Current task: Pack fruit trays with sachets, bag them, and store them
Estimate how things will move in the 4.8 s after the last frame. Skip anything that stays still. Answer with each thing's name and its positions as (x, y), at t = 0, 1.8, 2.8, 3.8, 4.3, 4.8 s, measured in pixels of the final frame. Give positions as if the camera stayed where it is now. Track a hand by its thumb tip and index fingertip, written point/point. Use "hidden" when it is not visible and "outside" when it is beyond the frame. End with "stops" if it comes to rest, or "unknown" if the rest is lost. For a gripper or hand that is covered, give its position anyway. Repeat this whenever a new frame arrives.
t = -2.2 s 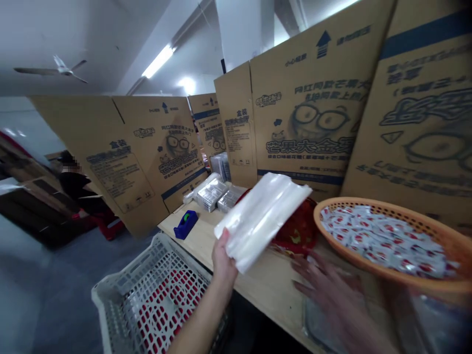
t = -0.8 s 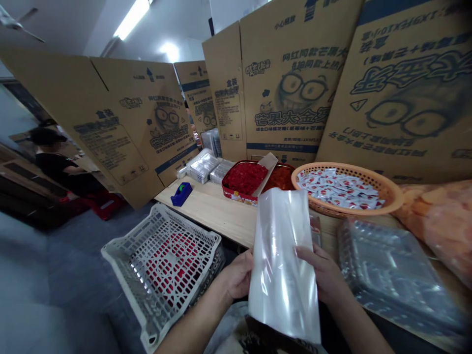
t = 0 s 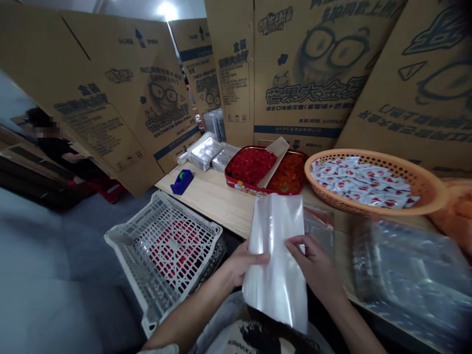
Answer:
stack of clear plastic bags: (277, 261) (296, 279) (241, 224) (238, 214) (242, 211) (249, 210)
left hand: (269, 260)/(269, 244) (258, 285)/(275, 263) (237, 230)/(236, 219) (236, 221)/(235, 211) (239, 217)/(242, 212) (251, 217)/(250, 214)

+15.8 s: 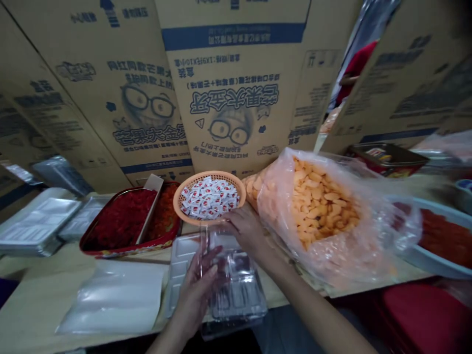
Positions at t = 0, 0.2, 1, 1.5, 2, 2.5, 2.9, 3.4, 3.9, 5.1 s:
clear plastic compartment tray: (230, 270) (238, 275) (243, 291) (242, 309) (233, 295) (221, 293) (221, 299) (198, 290) (177, 273) (167, 267)
orange mango-shaped candy: hidden hidden (305, 215) (238, 263) (226, 253) (215, 253) (210, 256) (185, 254) (160, 246) (147, 241)
orange mango-shaped candy: hidden hidden hidden hidden hidden hidden (225, 248) (196, 248) (172, 239) (156, 234)
left hand: (214, 270)/(206, 242) (229, 268)/(220, 245) (240, 277)/(236, 254) (235, 304)/(236, 269) (220, 286)/(221, 260) (210, 285)/(211, 263) (204, 292)/(207, 262) (183, 291)/(186, 263) (159, 288)/(159, 258) (147, 284)/(151, 249)
right hand: (224, 220)/(220, 219) (271, 210)/(264, 205) (311, 221)/(312, 215) (244, 246)/(234, 251) (301, 220)/(298, 215) (314, 208)/(313, 205) (243, 255)/(232, 254) (213, 252)/(198, 256) (214, 216)/(214, 214) (165, 242)/(168, 245)

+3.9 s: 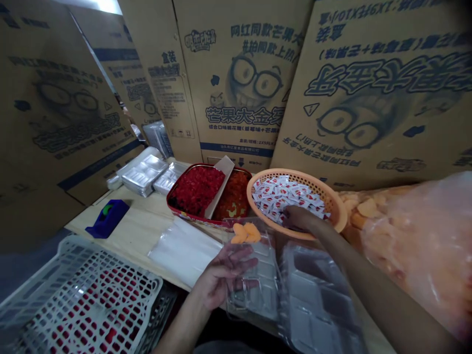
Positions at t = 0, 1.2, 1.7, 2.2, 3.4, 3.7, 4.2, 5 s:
clear plastic compartment tray: (251, 269) (241, 258) (220, 251) (197, 247) (191, 232) (188, 230) stops
orange mango-shaped candy: (239, 234) (228, 224) (208, 226) (183, 226) (175, 215) stops
orange mango-shaped candy: (252, 233) (238, 221) (219, 223) (193, 221) (184, 211) (181, 209) stops
white and red sachet: hidden (228, 247) (207, 248) (183, 247) (178, 229) stops
white and red sachet: hidden (246, 233) (228, 242) (202, 237) (194, 221) (192, 219) stops
few orange jelly candies: hidden hidden hidden hidden hidden hidden (195, 228) (179, 241)
left hand: (236, 277)/(237, 246) (226, 266)/(231, 234) (204, 269)/(208, 236) (182, 267)/(182, 235) (178, 244)/(178, 220) (176, 239)/(176, 217) stops
right hand: (286, 221)/(285, 219) (245, 233)/(246, 236) (236, 210)/(231, 214) (227, 215)/(226, 213) (224, 220)/(220, 214) (226, 212)/(222, 212) (194, 234)/(192, 233) (182, 238)/(179, 239)

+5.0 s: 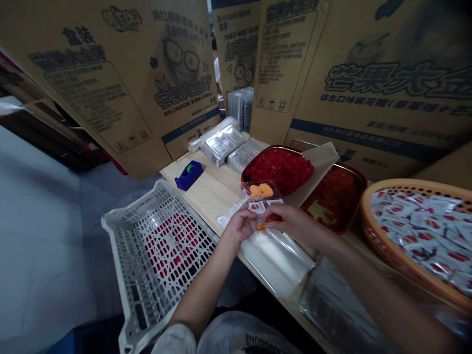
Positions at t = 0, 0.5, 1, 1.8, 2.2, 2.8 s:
right hand: (267, 223)/(263, 222) (265, 220)/(264, 219) (264, 216)/(275, 214) (308, 206)/(307, 209) (293, 190)/(290, 192) (276, 218)/(272, 215)

